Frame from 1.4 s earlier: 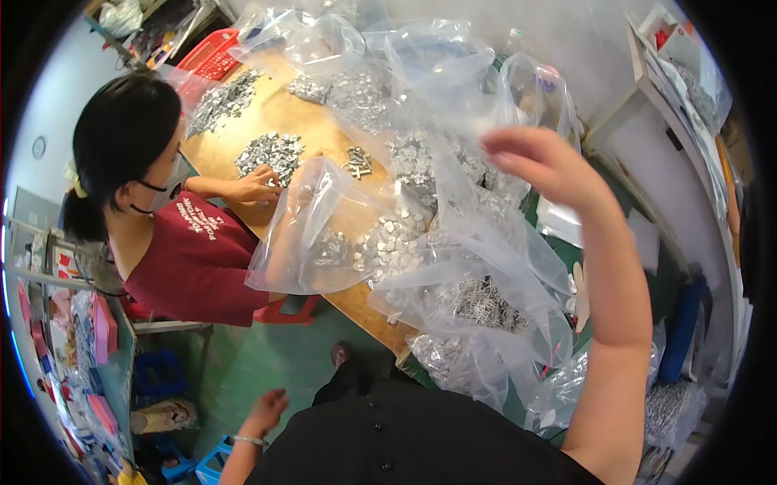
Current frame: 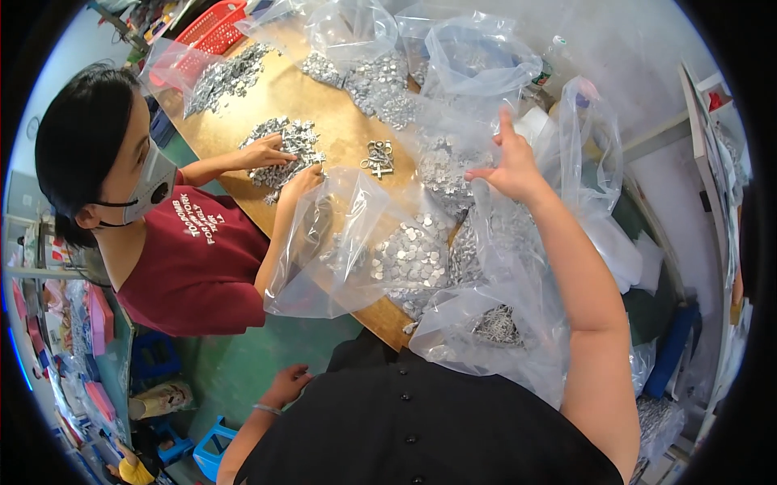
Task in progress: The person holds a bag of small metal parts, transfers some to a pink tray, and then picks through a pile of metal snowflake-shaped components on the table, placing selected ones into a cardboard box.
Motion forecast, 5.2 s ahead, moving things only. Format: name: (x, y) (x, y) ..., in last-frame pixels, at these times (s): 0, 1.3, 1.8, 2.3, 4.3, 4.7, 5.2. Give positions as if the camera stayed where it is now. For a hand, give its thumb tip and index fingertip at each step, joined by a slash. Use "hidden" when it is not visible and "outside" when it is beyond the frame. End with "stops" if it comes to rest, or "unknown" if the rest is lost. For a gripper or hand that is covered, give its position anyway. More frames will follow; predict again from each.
clear plastic bag: (455, 145) hidden hidden (111, 436) (118, 377) (106, 384) (85, 382)
heap of metal snowflake parts: (447, 172) hidden hidden (147, 461) (136, 368) (126, 374) (104, 382)
left hand: (310, 374)/(306, 366) (302, 418)/(305, 416) (284, 454)/(286, 450) (182, 469)/(173, 450) (125, 391)/(128, 391) (113, 393)/(114, 397) (91, 393)/(92, 393)

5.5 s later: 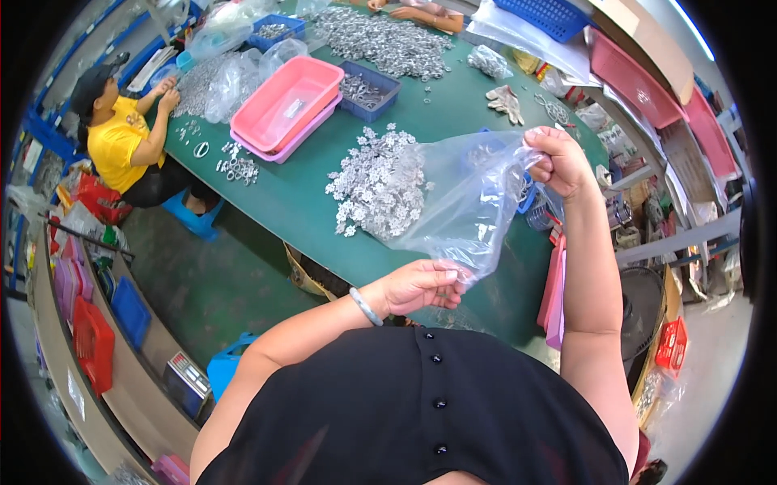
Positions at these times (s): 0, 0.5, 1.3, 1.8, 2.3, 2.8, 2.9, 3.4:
clear plastic bag: (461, 200) (475, 265) (559, 454) outside hidden outside outside outside
left hand: (446, 272)/(463, 272) (396, 252)/(441, 274) (551, 447)/(554, 448) outside unknown
right hand: (521, 130)/(526, 140) (564, 303)/(562, 312) outside outside unknown

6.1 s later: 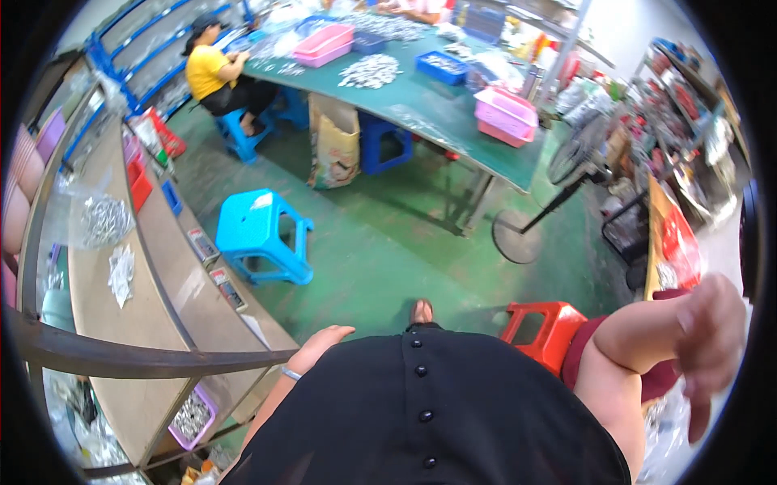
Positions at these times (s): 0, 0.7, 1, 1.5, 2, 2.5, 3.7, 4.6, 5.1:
light blue plastic stool: (263, 235) (263, 235) (263, 235) (250, 218) (255, 229) hidden hidden hidden hidden
left hand: (346, 346)/(351, 328) (278, 247)/(271, 252) (260, 245)/(252, 251) (251, 206)/(251, 202) (263, 222)/(265, 222) (276, 216)/(275, 218) (319, 94)/(323, 87) (331, 99)/(336, 93) (331, 99)/(335, 92)
right hand: (678, 374)/(670, 346) (440, 137)/(446, 139) (438, 137)/(444, 140) (389, 123)/(394, 121) (386, 115)/(387, 111) (386, 117)/(388, 112) (370, 95)/(369, 86) (347, 105)/(349, 98) (344, 105)/(347, 102)

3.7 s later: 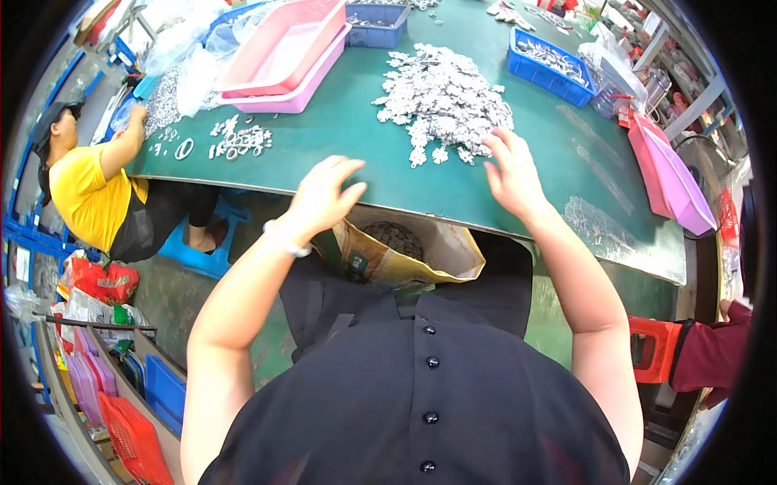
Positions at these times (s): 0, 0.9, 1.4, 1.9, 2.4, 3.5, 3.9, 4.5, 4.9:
single metal snowflake part: hidden (441, 164) (451, 173) (460, 182) (460, 182) hidden hidden hidden hidden
left hand: (359, 186)/(359, 163) (393, 191)/(400, 173) (386, 186)/(391, 165) (385, 182)/(387, 164) (377, 162)/(366, 129) (487, 219)/(474, 183) (493, 227)/(485, 189) (570, 289)/(558, 269) (615, 288)/(605, 259)
right hand: (489, 164)/(484, 142) (453, 205)/(449, 184) (442, 205)/(443, 193) (676, 196)/(688, 188) (696, 289)/(698, 290) (617, 321)/(616, 324) (689, 265)/(688, 269) (705, 246)/(704, 247) (708, 211)/(708, 208)

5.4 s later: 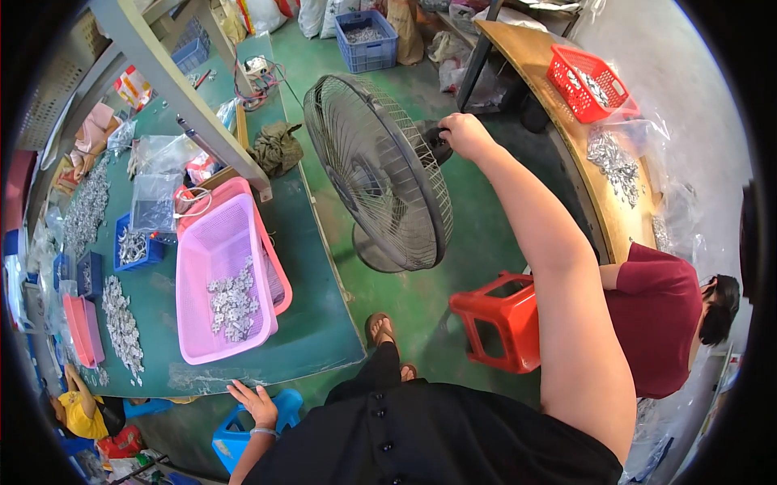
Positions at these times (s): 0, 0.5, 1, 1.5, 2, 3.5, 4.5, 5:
lilac plastic basket: (225, 279) (225, 279) (225, 279) (225, 279) (225, 279) (168, 332) (169, 317) (169, 317)
left hand: (256, 384)/(229, 375) (256, 385)/(228, 375) (263, 384)/(234, 377) (266, 381)/(237, 376) (268, 381)/(239, 375) (211, 429)/(217, 426) (182, 467)/(183, 465) (143, 393)/(134, 378)
right hand: (438, 136)/(438, 127) (442, 133)/(446, 121) (498, 291)/(500, 283) (476, 296)/(479, 292) (462, 315)/(468, 313) (223, 349)/(220, 333) (249, 339)/(254, 342) (298, 449)/(309, 452)

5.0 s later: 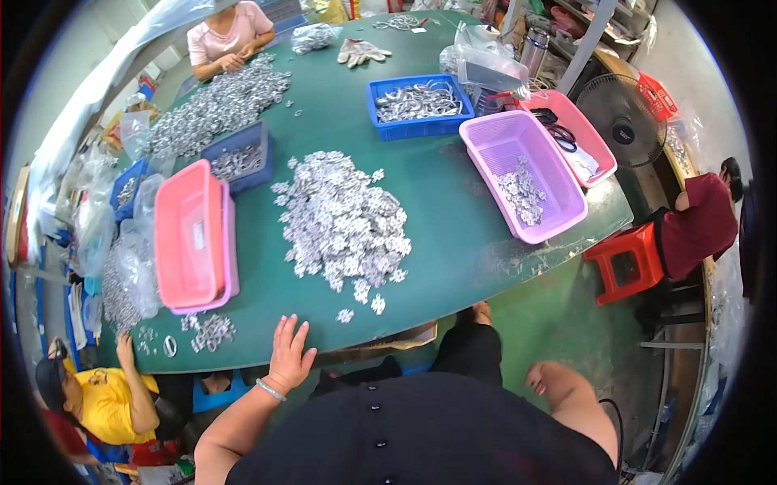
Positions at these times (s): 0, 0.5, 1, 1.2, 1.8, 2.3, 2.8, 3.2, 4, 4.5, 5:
yellow-brown open sack: (388, 341) (388, 341) (388, 341) (388, 341) (388, 341) (358, 342) (362, 347) (382, 346) stops
single metal snowflake part: (378, 304) (378, 304) (378, 304) (378, 304) (378, 304) (378, 304) (378, 304) (364, 317) (368, 320) (354, 317) (353, 320)
left hand: (313, 352)/(305, 325) (310, 351)/(294, 319) (318, 350)/(298, 318) (318, 352)/(299, 319) (315, 328)/(300, 301) (346, 370)/(344, 366) (350, 378)/(348, 368) (344, 333)/(336, 317) (358, 321)/(348, 298) (351, 325)/(352, 308) (358, 321)/(352, 302)
right hand: (526, 387)/(532, 389) (499, 389)/(506, 388) (503, 377)/(508, 376) (504, 370)/(508, 368) (503, 318)/(502, 312) (401, 374)/(390, 366) (387, 315)/(369, 305) (368, 320)/(361, 296) (383, 286)/(376, 272) (393, 284)/(380, 283) (399, 296)/(385, 290)

